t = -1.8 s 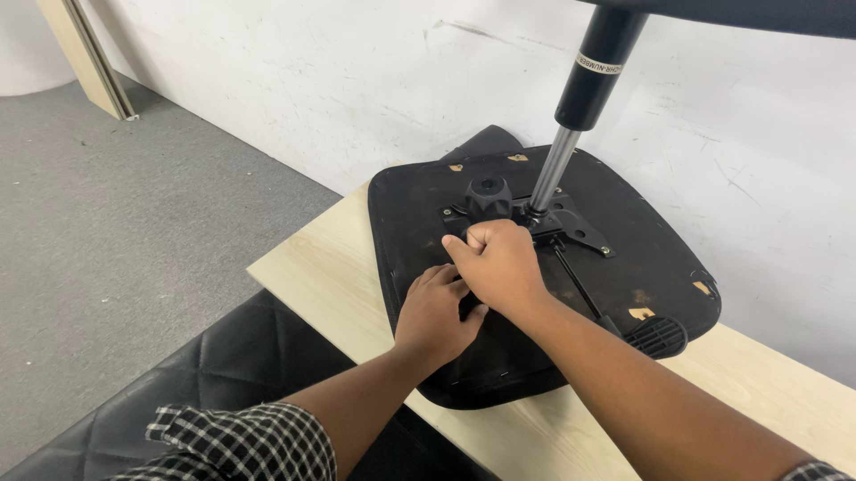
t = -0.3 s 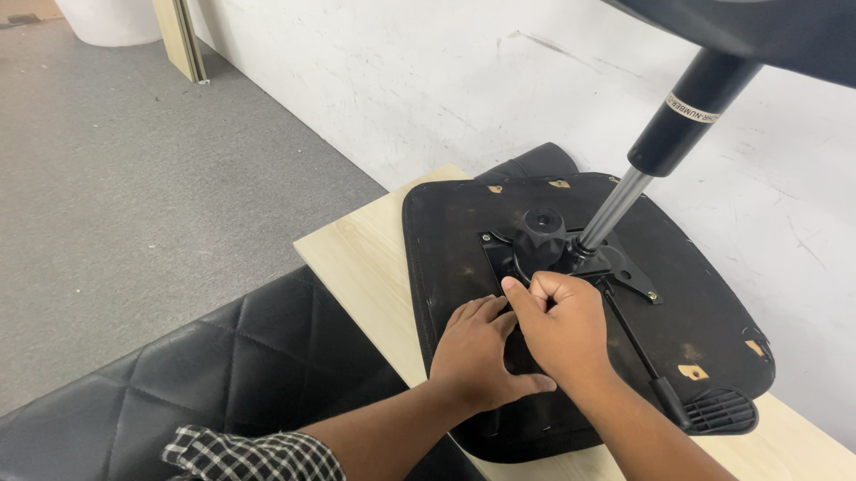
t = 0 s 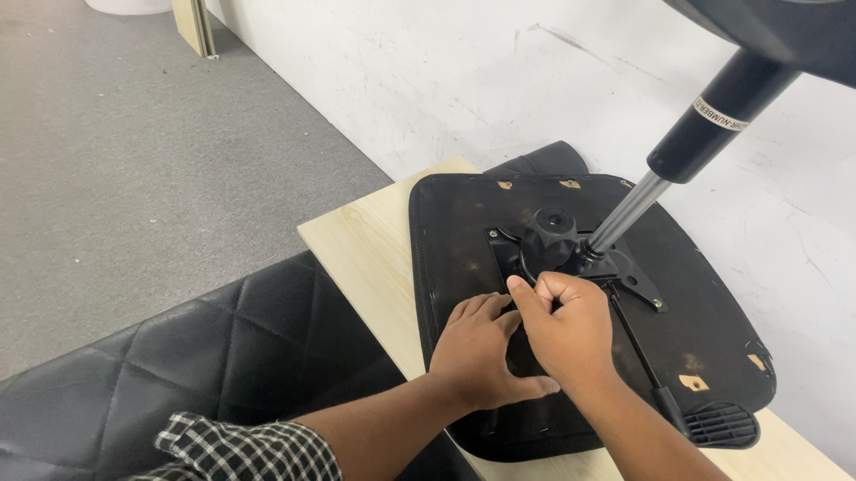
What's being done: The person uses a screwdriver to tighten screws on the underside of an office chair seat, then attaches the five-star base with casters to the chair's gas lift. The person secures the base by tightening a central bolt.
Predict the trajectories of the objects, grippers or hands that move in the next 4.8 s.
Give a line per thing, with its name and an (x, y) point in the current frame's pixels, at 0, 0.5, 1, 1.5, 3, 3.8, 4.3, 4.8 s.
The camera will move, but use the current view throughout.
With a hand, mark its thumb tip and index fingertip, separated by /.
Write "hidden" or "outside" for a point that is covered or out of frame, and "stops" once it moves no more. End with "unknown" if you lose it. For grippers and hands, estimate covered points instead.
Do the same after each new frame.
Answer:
black-handled screwdriver: (554, 306) (554, 309) (556, 309) (562, 299) (528, 298) (525, 293) (540, 278) (521, 275)
left hand: (553, 388)/(525, 310) (536, 374)/(519, 313) (535, 368)/(519, 322) (531, 363)/(517, 312) (542, 377)/(530, 306) (541, 368)/(523, 303) stops
right hand: (513, 283)/(551, 322) (510, 290)/(552, 327) (517, 289)/(538, 328) (528, 269)/(534, 314) (517, 236)/(530, 283) (527, 218)/(523, 271) (516, 245)/(516, 296) (495, 248)/(513, 292)

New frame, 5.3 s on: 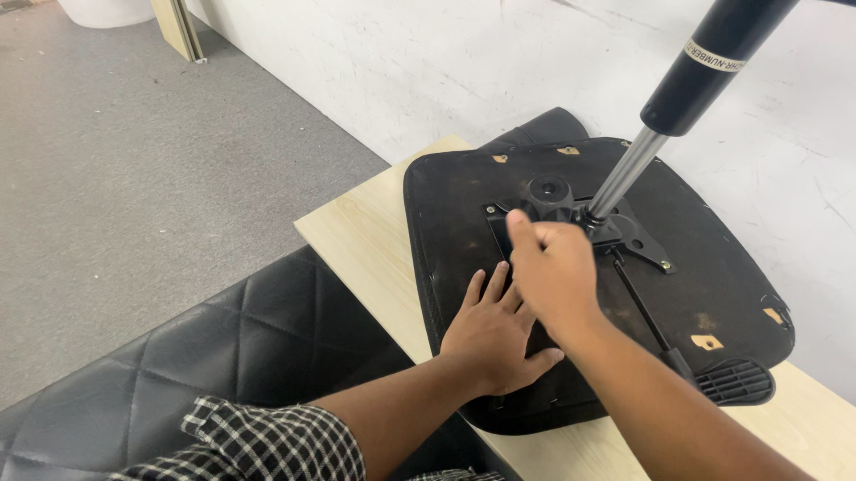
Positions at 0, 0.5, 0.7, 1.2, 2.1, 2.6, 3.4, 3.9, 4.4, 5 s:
black-handled screwdriver: (541, 266) (549, 271) (552, 273) (546, 277) (536, 283) (548, 254) (567, 206) (535, 217) (592, 202) (588, 219)
left hand: (559, 354)/(537, 284) (558, 356)/(538, 286) (555, 361)/(536, 293) (556, 360)/(537, 285) (527, 322)/(513, 276) (514, 306)/(497, 247) (586, 235)/(582, 282) (573, 244)/(567, 286) (543, 336)/(532, 281) (543, 335)/(535, 284)
right hand: (516, 219)/(528, 275) (533, 223)/(529, 275) (519, 247)/(525, 291) (511, 254)/(525, 300) (549, 268)/(571, 273) (546, 278)/(559, 255) (590, 255)/(597, 242) (569, 288)/(559, 324) (632, 251)/(627, 285) (617, 275)/(620, 300)

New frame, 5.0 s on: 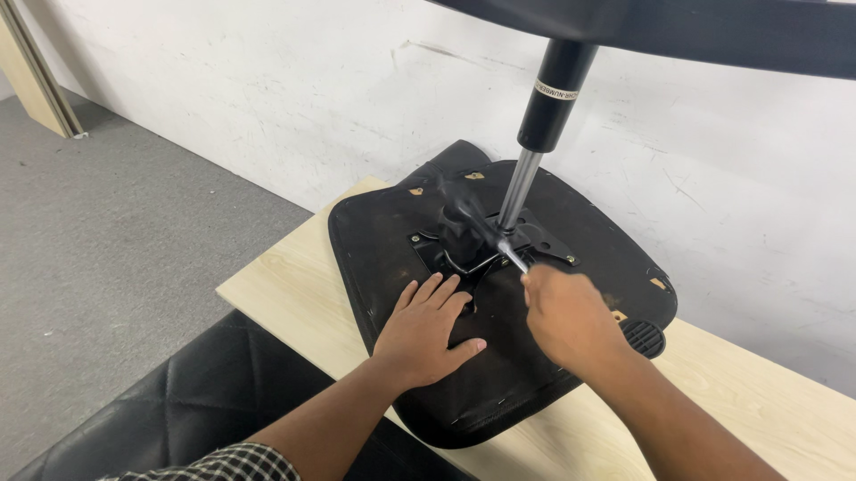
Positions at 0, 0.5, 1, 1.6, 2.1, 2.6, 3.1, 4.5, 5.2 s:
black-handled screwdriver: (490, 232) (485, 195) (464, 279) (516, 228) (501, 264) (483, 281) (477, 279) (467, 293) (473, 291)
left hand: (480, 345)/(465, 300) (479, 342)/(461, 296) (439, 256)/(460, 265) (470, 301)/(460, 263) (467, 329)/(459, 289) (465, 327)/(461, 293) (474, 359)/(452, 296) (472, 356)/(453, 296) (467, 333)/(457, 294)
right hand: (524, 275)/(534, 297) (527, 252)/(531, 279) (509, 308)/(516, 345) (498, 246)/(501, 236) (478, 275)/(478, 264) (501, 276)/(496, 277) (505, 279)/(504, 272) (471, 274)/(488, 279) (486, 310)/(477, 288)

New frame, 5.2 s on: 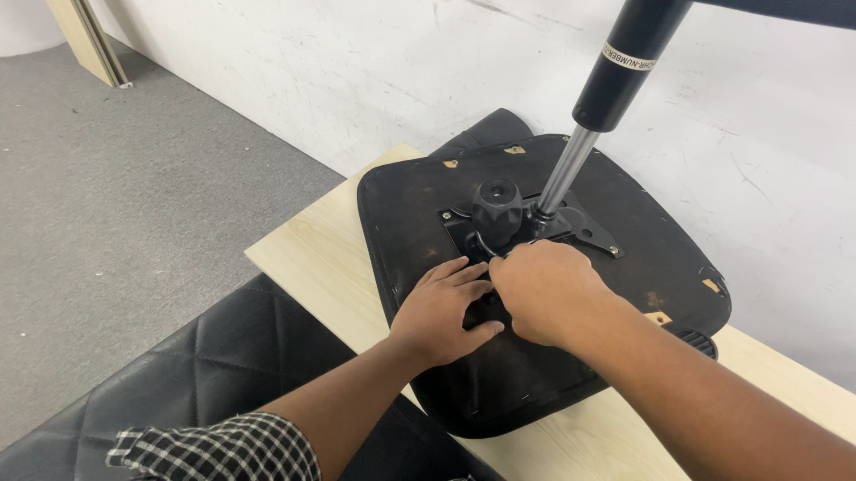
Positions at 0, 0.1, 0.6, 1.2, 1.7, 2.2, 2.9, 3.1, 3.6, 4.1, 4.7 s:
black-handled screwdriver: (511, 286) (513, 286) (519, 285) hidden hidden hidden hidden hidden (503, 282) (509, 288) (551, 268)
right hand: (523, 307)/(515, 283) (507, 293)/(508, 284) (484, 290)/(520, 303) (525, 307)/(503, 285) (517, 311)/(517, 291) (534, 309)/(514, 283) (521, 305)/(509, 278) (500, 294)/(515, 281) (514, 296)/(528, 284) (538, 300)/(521, 286) (567, 257)/(585, 267)

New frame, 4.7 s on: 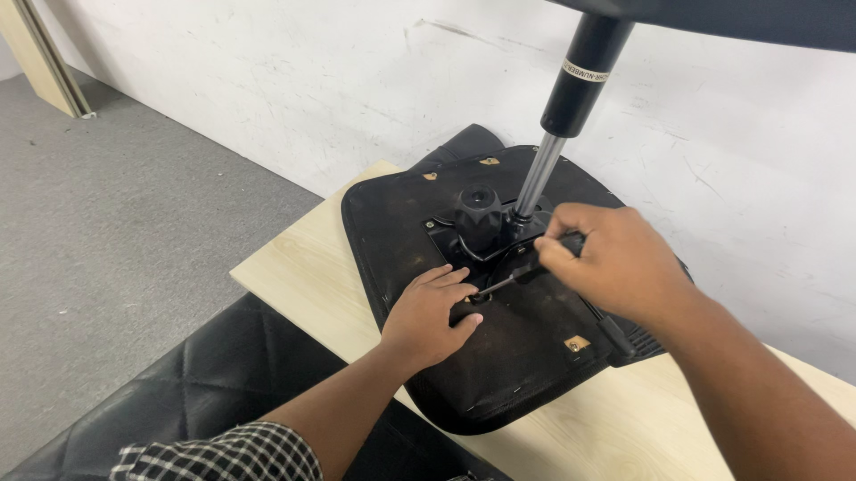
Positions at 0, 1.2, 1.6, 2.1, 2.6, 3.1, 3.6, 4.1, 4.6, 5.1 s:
black-handled screwdriver: (531, 266) (594, 305) (588, 296) (653, 282) (663, 300) (628, 297) (619, 289) (628, 286) (606, 295) (610, 294)
left hand: (477, 318)/(473, 290) (473, 312)/(464, 298) (465, 338)/(460, 297) (462, 355)/(457, 314) (523, 361)/(504, 311) (543, 385)/(542, 324) (535, 405)/(556, 333) stops
right hand: (545, 254)/(562, 263) (618, 296)/(629, 300) (598, 305)/(612, 300) (665, 270)/(676, 266) (671, 287)/(684, 288) (620, 283)/(639, 287) (622, 282)/(637, 269) (635, 273)/(656, 267) (621, 285)/(636, 277) (631, 280)/(630, 291)

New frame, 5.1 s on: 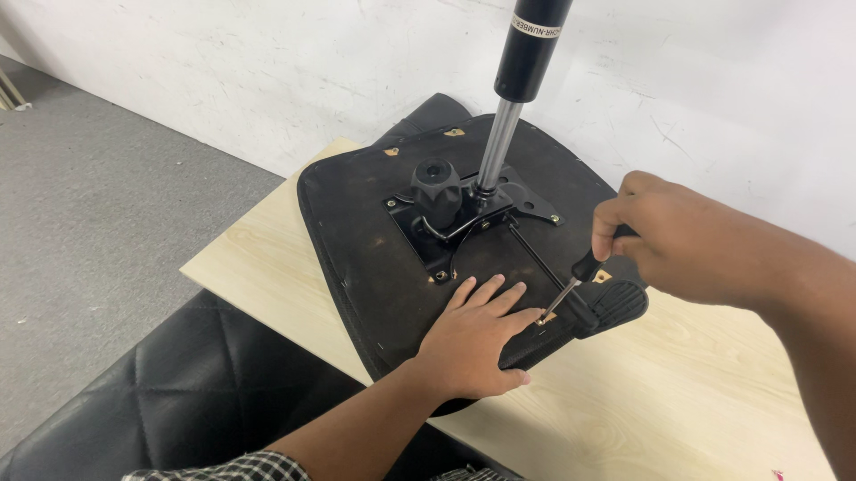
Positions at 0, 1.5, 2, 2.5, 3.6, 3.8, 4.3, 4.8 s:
black-handled screwdriver: (588, 265) (587, 262) (601, 265) (584, 270) (606, 264) (609, 256) (600, 262) (592, 269)
left hand: (524, 384)/(539, 312) (524, 382)/(540, 312) (525, 380)/(541, 312) (549, 348)/(547, 317) (532, 329)/(547, 313) stops
right hand: (609, 248)/(608, 259) (594, 230)/(607, 237) (613, 229)/(639, 246) (630, 262)/(597, 280) (638, 249)/(656, 249) (621, 249)/(627, 235) (629, 239)/(623, 236) (617, 244)/(641, 256)

